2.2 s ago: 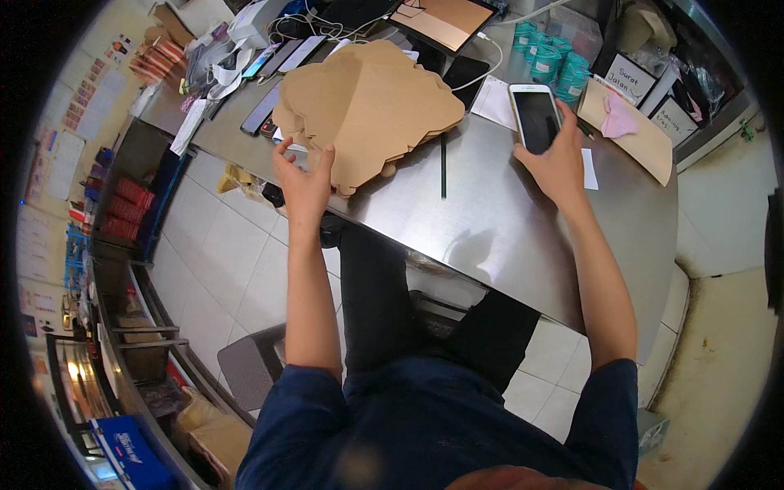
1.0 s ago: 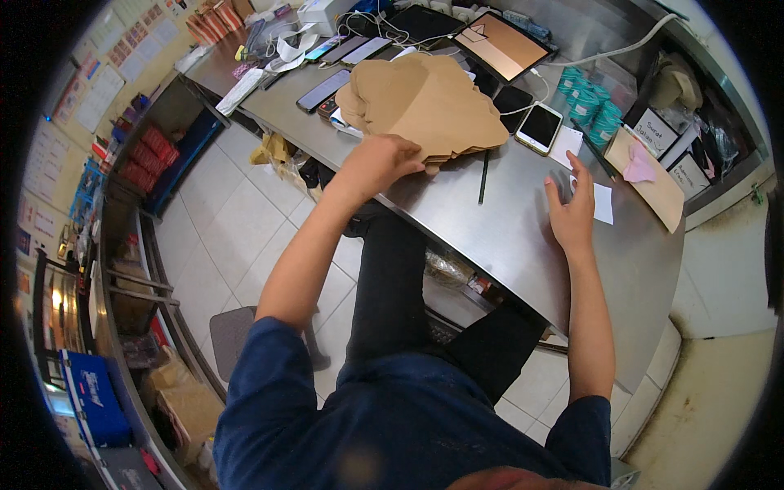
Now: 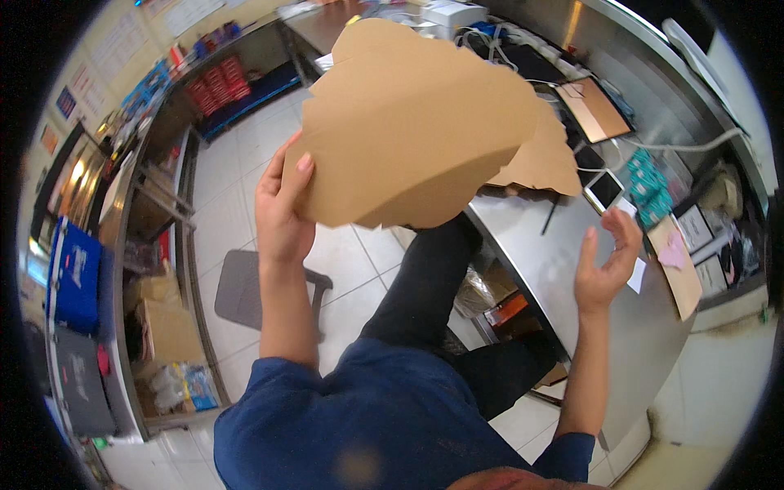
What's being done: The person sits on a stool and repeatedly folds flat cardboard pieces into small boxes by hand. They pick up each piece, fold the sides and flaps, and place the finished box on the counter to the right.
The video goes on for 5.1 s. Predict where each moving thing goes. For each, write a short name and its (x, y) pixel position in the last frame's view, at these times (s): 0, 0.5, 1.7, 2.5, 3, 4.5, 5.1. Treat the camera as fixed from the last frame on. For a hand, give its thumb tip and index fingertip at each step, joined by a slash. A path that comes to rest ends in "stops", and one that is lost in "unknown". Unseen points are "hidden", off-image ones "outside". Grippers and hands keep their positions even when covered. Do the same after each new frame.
brown cardboard box blank: (414, 129) (433, 259) (438, 299) (431, 281) (410, 257) (409, 274) (398, 281)
left hand: (304, 155)/(307, 131) (382, 263)/(365, 203) (431, 256)/(428, 249) (423, 274)/(420, 247) (377, 237)/(369, 228) (380, 253)/(366, 237) (396, 268)/(393, 262)
right hand: (583, 232)/(612, 209) (458, 265)/(472, 240) (451, 239)/(455, 232) (445, 281)/(449, 277) (415, 280)/(422, 272) (419, 290)/(423, 291) (423, 254)/(426, 241)

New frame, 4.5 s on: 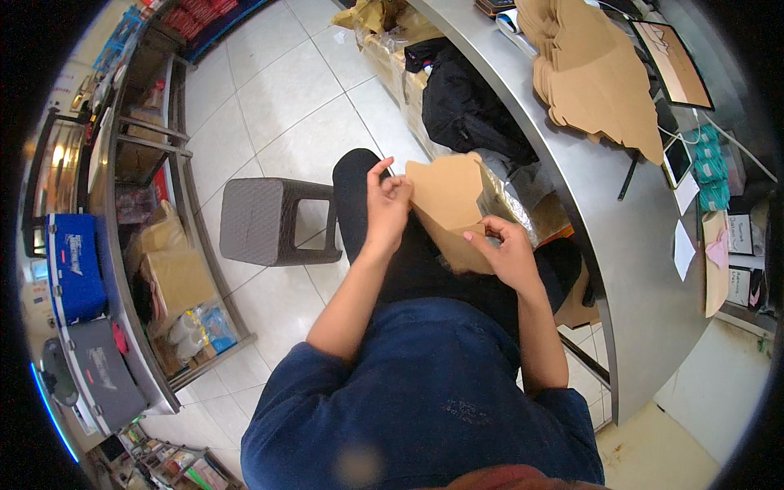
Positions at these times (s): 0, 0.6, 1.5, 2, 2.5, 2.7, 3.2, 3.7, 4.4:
brown cardboard box blank: (451, 208) (440, 222) (444, 224) (443, 231) (438, 207) (436, 192) (439, 189) (437, 219) (439, 206)
left hand: (416, 182)/(396, 159) (443, 213)/(437, 201) (442, 206)/(450, 201) (439, 215)/(451, 209) (414, 188)/(438, 183) (429, 200)/(438, 188) (415, 191)/(434, 182) (391, 212)/(435, 196) (454, 254)/(462, 236)
right hand: (465, 235)/(469, 233) (476, 195)/(477, 175) (464, 205)/(475, 194) (469, 216)/(472, 210) (438, 255)/(444, 237) (452, 222)/(459, 218) (460, 217)/(488, 211) (448, 231)/(470, 191) (472, 251)/(480, 180)

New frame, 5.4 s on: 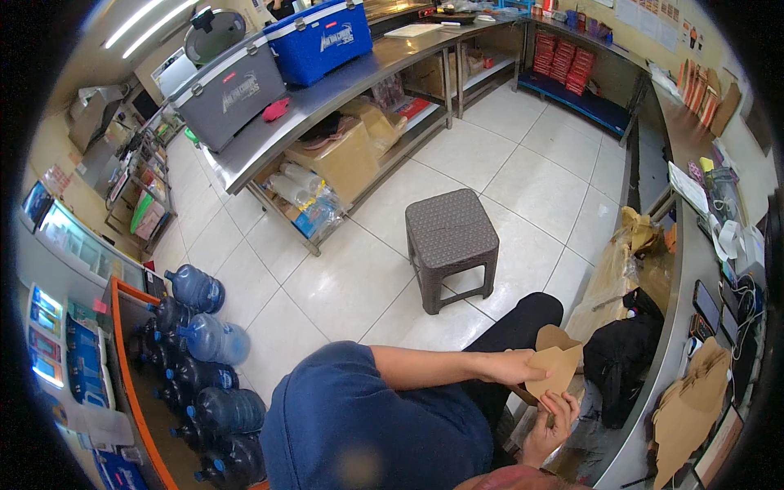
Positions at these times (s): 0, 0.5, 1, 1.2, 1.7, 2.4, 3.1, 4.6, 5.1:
brown cardboard box blank: (554, 365) (558, 356) (563, 371) (562, 382) (540, 393) (535, 401) (520, 414) hidden hidden
left hand: (550, 375)/(550, 380) (553, 375)/(558, 370) (557, 366)/(559, 370) (553, 372)/(561, 375) (544, 382)/(551, 380) (524, 401)/(536, 391) (505, 409)/(513, 407) (635, 451)/(660, 438) (656, 440)/(665, 433)
right hand: (538, 405)/(543, 399) (551, 394)/(553, 394) (550, 398)/(565, 400) (554, 400)/(578, 388) (557, 391)/(587, 387) (541, 403)/(551, 399) (518, 423)/(521, 420) unknown

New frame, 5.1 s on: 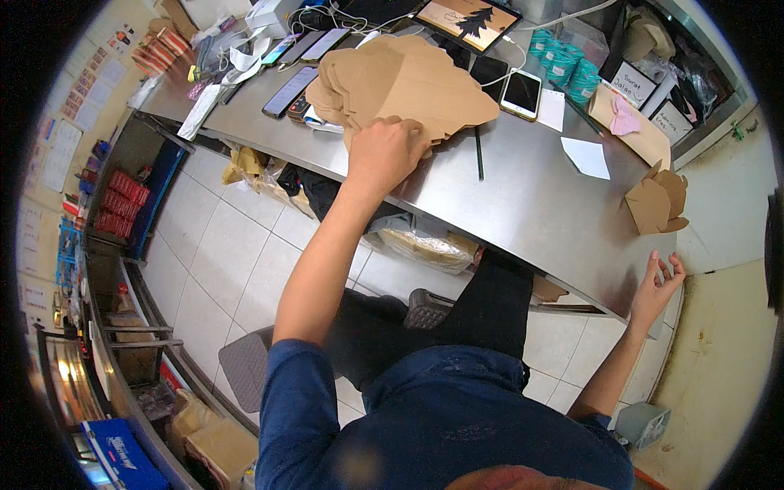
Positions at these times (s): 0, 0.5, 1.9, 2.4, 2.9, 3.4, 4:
brown cardboard box blank: (410, 92) (316, 43) (375, 312) (335, 312) (374, 305) (380, 308) (373, 308)
left hand: (422, 139)/(416, 127) (268, 111)/(246, 92) (337, 291)/(322, 275) (290, 303)/(286, 310) (341, 301)/(322, 264) (351, 286)/(335, 261) (339, 288)/(330, 281)
right hand: (656, 254)/(668, 257) (617, 245)/(640, 242) (349, 285)/(345, 274) (388, 297)/(370, 277) (334, 276)/(330, 254) (355, 261)/(344, 274) (358, 278)/(349, 248)

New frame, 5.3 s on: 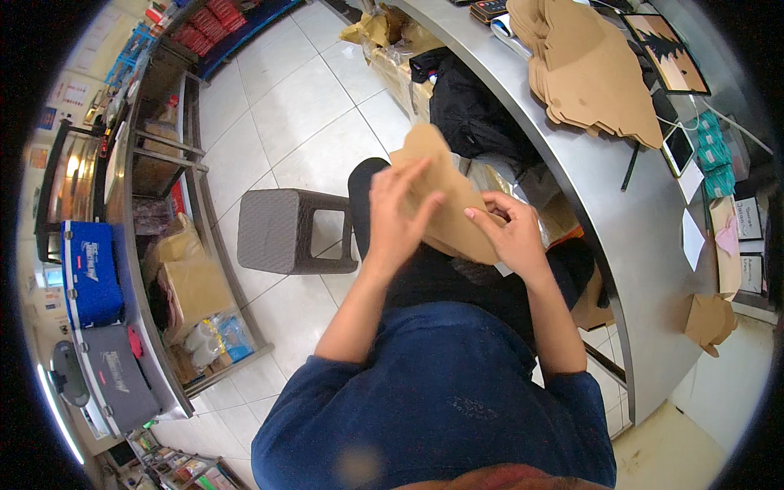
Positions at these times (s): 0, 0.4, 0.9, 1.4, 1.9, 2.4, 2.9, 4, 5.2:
brown cardboard box blank: (446, 198) (472, 233) (448, 205) (450, 199) (479, 220) (461, 205) (463, 225) (457, 216) (449, 190)
left hand: (435, 193)/(425, 163) (448, 202)/(447, 187) (427, 194)/(416, 169) (408, 175)/(409, 167) (455, 212)/(455, 206) (418, 195)/(401, 169) (452, 228)/(455, 197) (462, 207)/(467, 195) (443, 190)/(451, 184)
right hand: (471, 214)/(474, 208) (472, 200)/(485, 170) (476, 216)/(478, 212) (469, 235)/(474, 224) (480, 206)/(499, 178) (496, 240)/(496, 195) (513, 190)/(517, 166) (480, 199)/(496, 190) (470, 217)/(477, 209)

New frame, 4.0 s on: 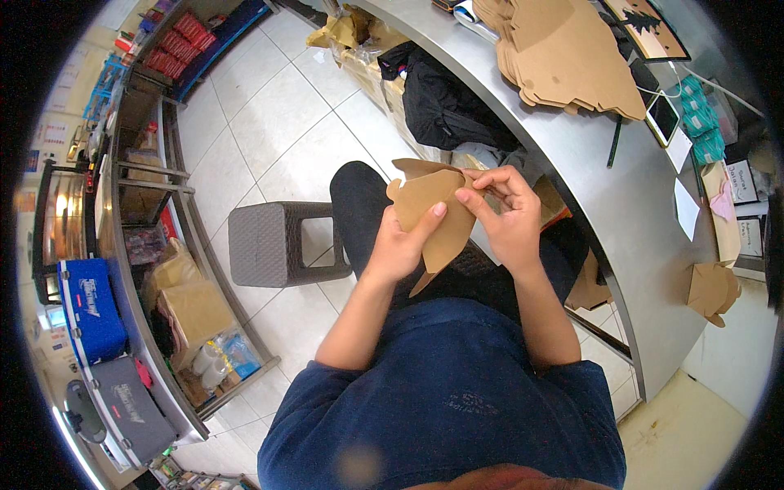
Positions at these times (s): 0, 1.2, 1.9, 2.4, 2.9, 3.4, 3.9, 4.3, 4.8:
brown cardboard box blank: (437, 214) (427, 187) (441, 193) (431, 219) (434, 230) (428, 201) (428, 196) (433, 204) (434, 274)
left hand: (441, 204)/(446, 191) (420, 189)/(430, 181) (413, 203)/(434, 183) (439, 241)/(445, 222) (422, 280)/(445, 234) (430, 212)/(441, 217) (418, 207)/(441, 200) (406, 206)/(431, 192) (428, 260)/(441, 245)
right hand: (459, 193)/(475, 182) (451, 213)/(459, 204) (463, 206)/(480, 171) (445, 243)/(461, 189) (459, 235)/(450, 220) (456, 219)/(461, 218) (461, 215)/(479, 193) (455, 219)/(467, 176) (451, 256)/(455, 247)

